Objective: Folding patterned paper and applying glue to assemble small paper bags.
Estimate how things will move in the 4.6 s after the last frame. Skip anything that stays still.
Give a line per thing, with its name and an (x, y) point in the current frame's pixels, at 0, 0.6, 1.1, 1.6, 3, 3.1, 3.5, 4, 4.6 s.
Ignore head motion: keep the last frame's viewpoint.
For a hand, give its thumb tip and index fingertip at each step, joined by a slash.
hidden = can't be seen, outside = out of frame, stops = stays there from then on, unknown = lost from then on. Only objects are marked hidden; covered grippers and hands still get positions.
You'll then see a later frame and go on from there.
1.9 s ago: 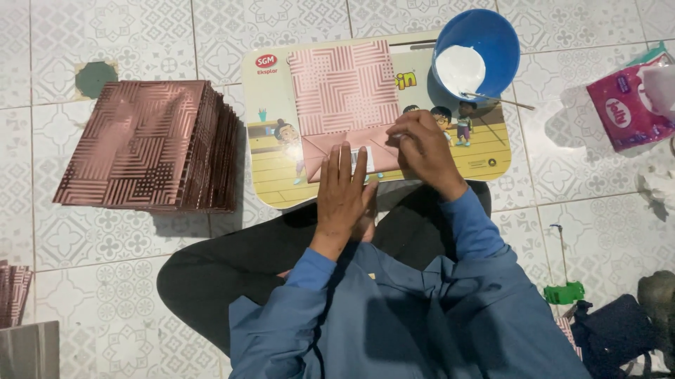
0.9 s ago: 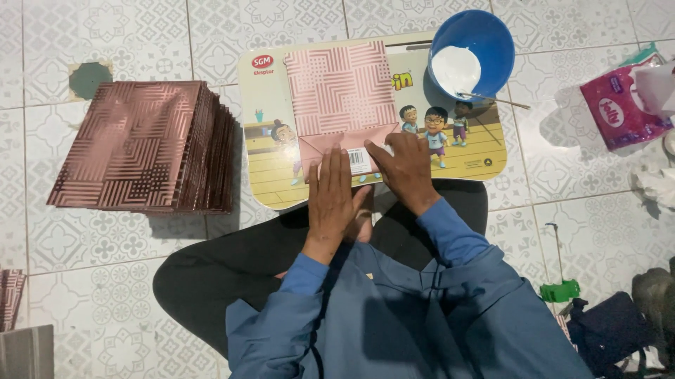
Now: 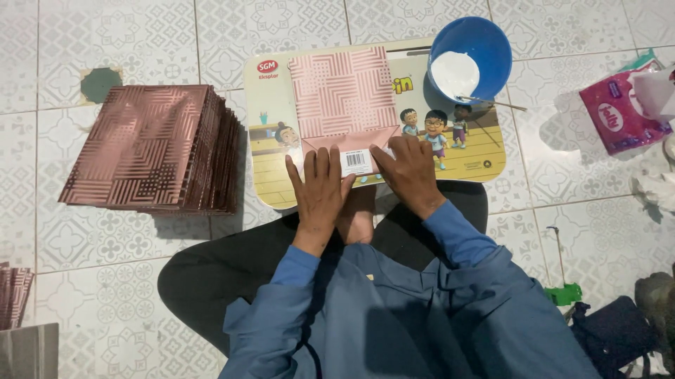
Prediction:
small white tissue wad: hidden hidden (404, 146) (403, 129) (423, 164) (424, 161) (415, 162) (501, 214) hidden
left hand: (355, 171)/(333, 147) (380, 167)/(370, 139) (380, 169)/(371, 139) (379, 168)/(371, 139) (338, 165)/(324, 135) (326, 166)/(292, 141) (324, 174)/(296, 157) stops
right hand: (375, 152)/(375, 149) (397, 168)/(389, 164) (402, 151)/(397, 140) (406, 131)/(398, 124) (420, 164)/(410, 141) (420, 161)/(410, 145) (408, 165)/(405, 144) (508, 212)/(511, 212) (510, 162)/(525, 146)

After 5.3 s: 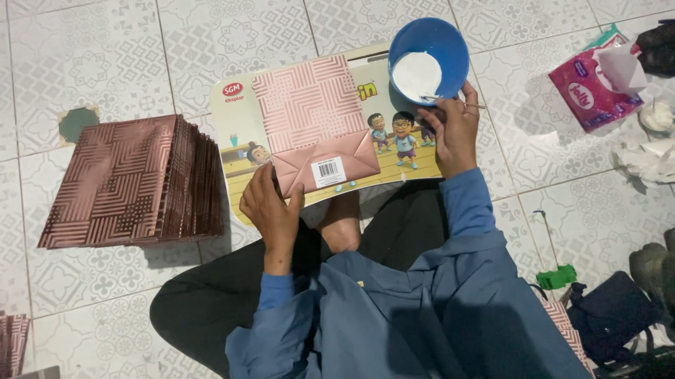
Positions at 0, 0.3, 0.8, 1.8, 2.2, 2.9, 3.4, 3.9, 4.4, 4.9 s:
pink patterned paper bag: (314, 125) (314, 125) (316, 125) (320, 121) (317, 123) (305, 129) (300, 131) (293, 133) (250, 124) (218, 9)
blue glue bowl: (428, 62) (515, 82) (540, 148) (420, 63) (412, 64) stops
thin glue brush: (454, 101) (527, 134) (547, 192) (458, 86) (450, 85) stops
left hand: (305, 188)/(272, 164) (307, 191)/(275, 162) (315, 198)/(291, 164) (316, 190)/(300, 168) (307, 187)/(283, 162) (302, 188)/(278, 164) (286, 185)/(257, 160) (279, 189)/(250, 162) (246, 193)/(207, 165) (210, 82)/(178, 46)
right hand: (441, 101)/(461, 78) (512, 128)/(541, 107) (537, 187)/(558, 169) (439, 95)/(455, 75) (449, 106)/(453, 102) (359, 165)/(369, 134) (355, 160)/(372, 126) (352, 165)/(361, 122) (310, 164)/(326, 107) (280, 52)/outside

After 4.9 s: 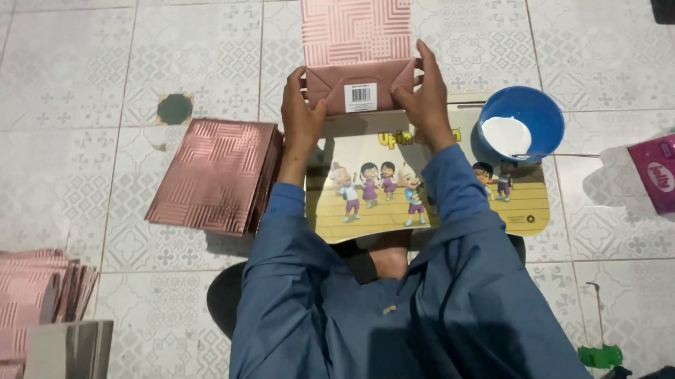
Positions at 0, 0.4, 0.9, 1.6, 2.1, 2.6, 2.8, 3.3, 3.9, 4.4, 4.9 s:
pink patterned paper bag: (358, 44) (353, 46) (352, 61) (364, 75) stops
pink patterned paper bag: (212, 175) (212, 175) (212, 175) (212, 175) (212, 175) (215, 156) (217, 166) (340, 167) (389, 171) (395, 184) (397, 185)
left hand: (320, 105)/(304, 67) (324, 86)/(316, 73) (328, 86)/(320, 93) (320, 61)/(307, 68) (218, 116)/(185, 90) (173, 190)/(159, 179) (167, 197)/(159, 189) (292, 196)/(265, 159) (353, 209)/(362, 191) (362, 202)/(364, 202) (360, 203)/(366, 196)
right hand: (397, 91)/(418, 42) (386, 81)/(398, 46) (387, 101)/(382, 76) (390, 51)/(391, 49) (302, 123)/(298, 109) (260, 171)/(241, 158) (255, 179)/(241, 172) (393, 149)/(390, 125) (416, 183)/(414, 164) (411, 244)/(411, 229) (414, 264)/(407, 258)

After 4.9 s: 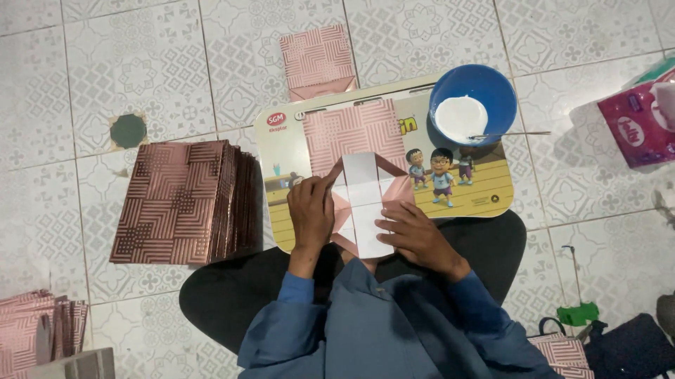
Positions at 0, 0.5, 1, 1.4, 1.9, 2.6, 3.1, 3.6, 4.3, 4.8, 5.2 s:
thin glue brush: (509, 134) (509, 134) (508, 136) (507, 134) (503, 130) (408, 178) (415, 182) (404, 173) (412, 175) (409, 171) (428, 175)
left hand: (326, 189)/(330, 181) (362, 203)/(365, 177) (389, 210)/(383, 181) (386, 209)/(379, 183) (382, 204)/(383, 184) (382, 206)/(381, 178) (383, 205)/(381, 178) (382, 205)/(380, 180) (381, 205)/(381, 184) stops
right hand: (387, 242)/(378, 237) (386, 247)/(379, 233) (507, 136)/(530, 119) (523, 127)/(514, 126) (518, 130)/(513, 128) (414, 176)/(414, 173) (417, 176)/(416, 177) (407, 169)/(406, 168) (411, 169)/(410, 169) (413, 165)/(413, 165) (430, 170)/(432, 173)

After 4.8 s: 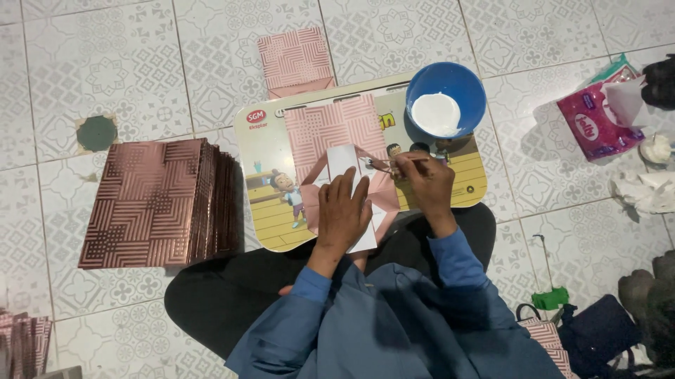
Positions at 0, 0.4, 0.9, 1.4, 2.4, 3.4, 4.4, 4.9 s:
thin glue brush: (394, 162) (412, 166) (398, 150) (347, 177) (350, 171) (369, 159) (421, 212) (419, 219)
left hand: (369, 200)/(366, 179) (369, 200)/(366, 180) (364, 211)/(359, 186) (334, 208)/(325, 188) (334, 208)/(326, 188) (335, 206)/(327, 188) (350, 216)/(337, 190) (350, 217)/(338, 190)
right hand: (397, 157)/(397, 157) (413, 162)/(415, 165) (414, 144)/(411, 146) (350, 177)/(351, 174) (348, 172)/(347, 173) (379, 157)/(374, 158) (436, 202)/(437, 205) (431, 212)/(431, 214)

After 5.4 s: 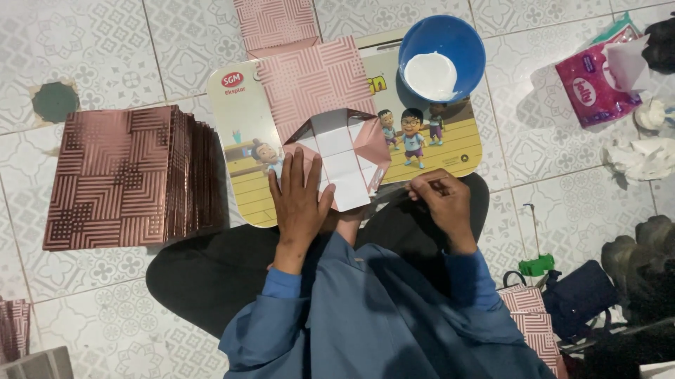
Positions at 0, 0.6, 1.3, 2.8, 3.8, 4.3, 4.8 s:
thin glue brush: (403, 189) (413, 178) (417, 171) (388, 199) (345, 190) (360, 190) (360, 193)
left hand: (333, 187)/(320, 158) (333, 187)/(319, 159) (322, 199)/(318, 169) (328, 203)/(320, 168) stops
right hand: (415, 180)/(415, 181) (422, 167)/(422, 169) (435, 162)/(434, 165) (382, 201)/(385, 201) (352, 188)/(350, 186) (362, 187)/(361, 188) (361, 191)/(359, 192)

